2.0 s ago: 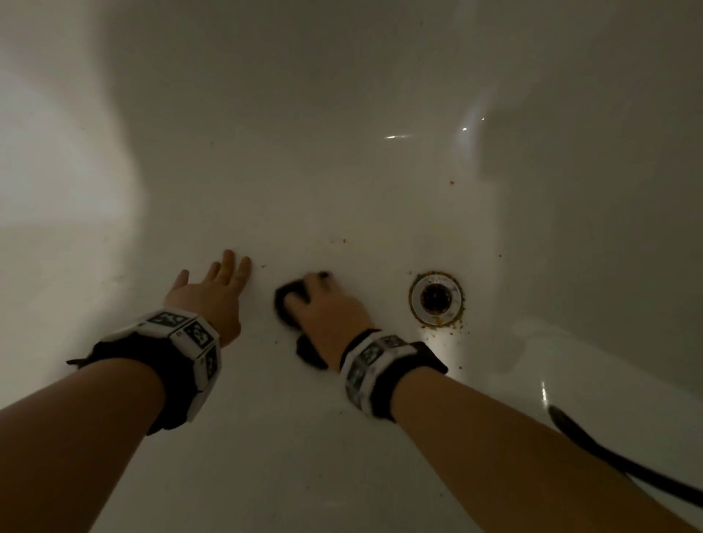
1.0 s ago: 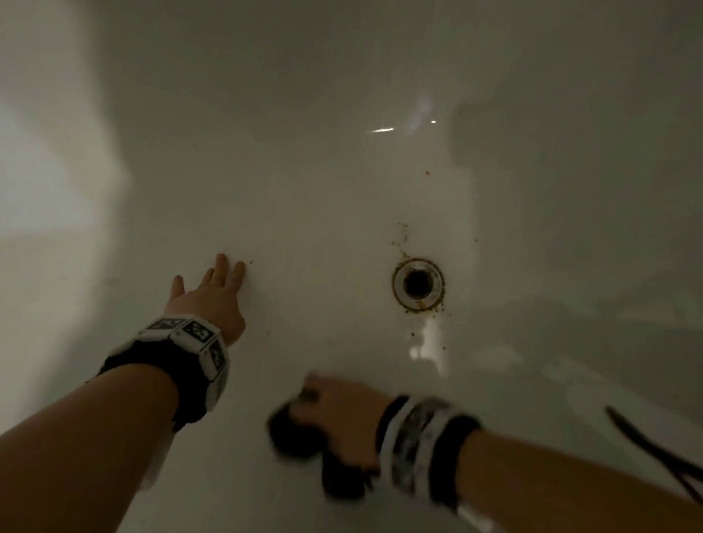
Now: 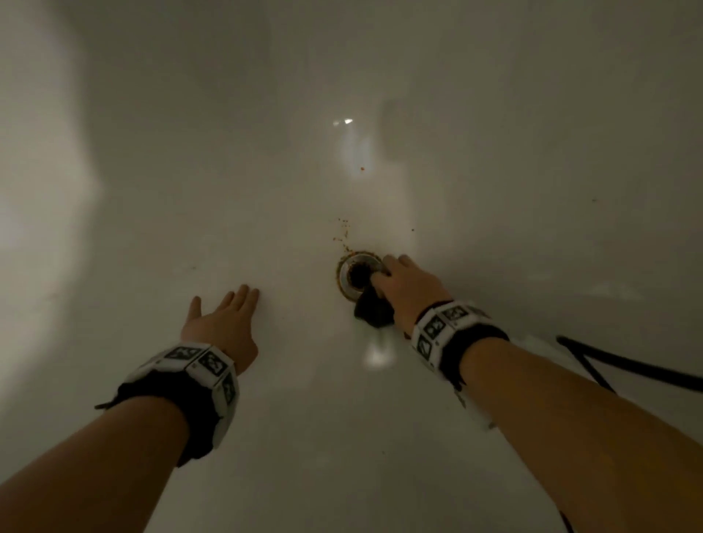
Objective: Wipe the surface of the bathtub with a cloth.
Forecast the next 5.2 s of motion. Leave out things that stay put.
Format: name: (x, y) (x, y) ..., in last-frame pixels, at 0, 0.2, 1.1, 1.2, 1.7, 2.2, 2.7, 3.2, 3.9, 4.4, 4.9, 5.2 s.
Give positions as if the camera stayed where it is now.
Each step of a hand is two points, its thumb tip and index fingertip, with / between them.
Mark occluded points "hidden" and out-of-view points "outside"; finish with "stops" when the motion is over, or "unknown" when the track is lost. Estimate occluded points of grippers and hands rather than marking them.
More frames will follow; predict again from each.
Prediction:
dark cleaning cloth: (377, 306) (402, 265) hidden hidden hidden hidden hidden hidden hidden hidden hidden hidden
left hand: (240, 332)/(257, 280) (238, 316)/(256, 253) unknown
right hand: (386, 309)/(374, 285) (414, 268)/(402, 244) unknown

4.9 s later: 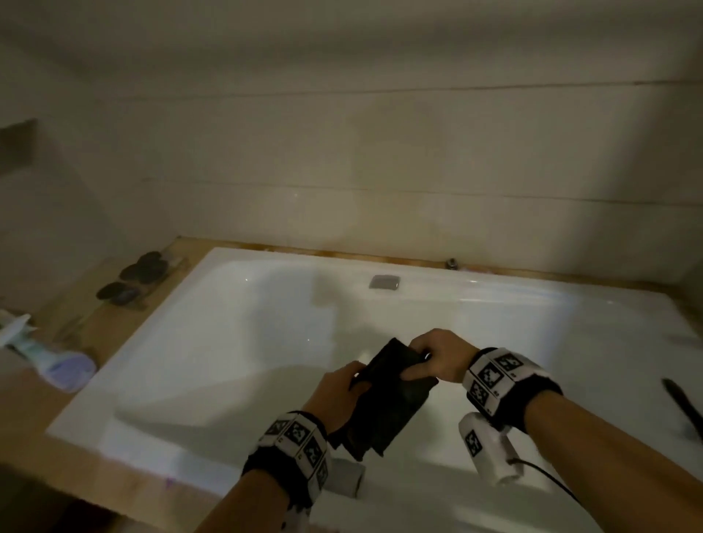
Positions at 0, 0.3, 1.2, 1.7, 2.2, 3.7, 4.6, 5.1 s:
dark cleaning cloth: (384, 398) (381, 418) (478, 508) outside outside stops
left hand: (369, 372)/(372, 368) (365, 431)/(357, 424) (459, 502)/(439, 452) outside/(426, 508) (421, 516)/(421, 489) outside outside (20, 332)/(27, 320)
right hand: (399, 370)/(407, 364) (399, 399)/(408, 389) (520, 525)/(523, 508) outside outside/(523, 529) (63, 246)/(63, 243) (23, 283)/(26, 282) (49, 289)/(34, 285)

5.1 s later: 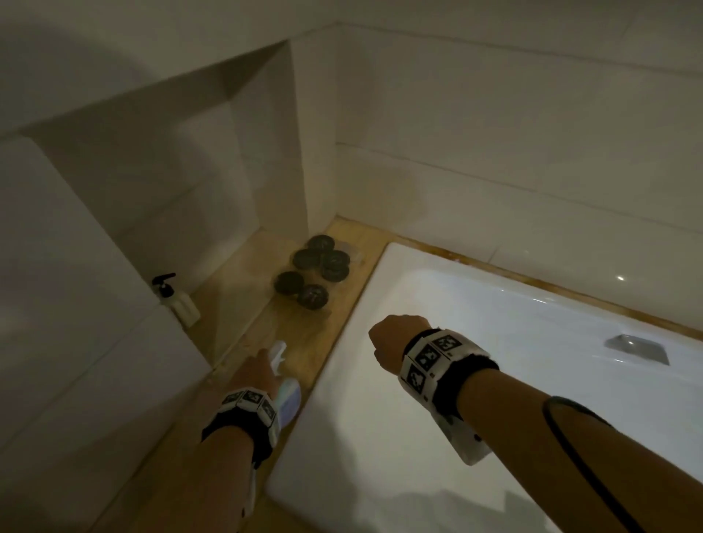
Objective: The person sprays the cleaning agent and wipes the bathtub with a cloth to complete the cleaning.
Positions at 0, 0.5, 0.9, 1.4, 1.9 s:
clear spray bottle with white trigger: (283, 390) (365, 366) (647, 484) outside outside
left hand: (280, 369)/(274, 345) (373, 355)/(364, 350) (653, 455)/(646, 449) outside outside
right hand: (383, 343)/(392, 346) (456, 337)/(448, 331) outside/(661, 391) outside outside

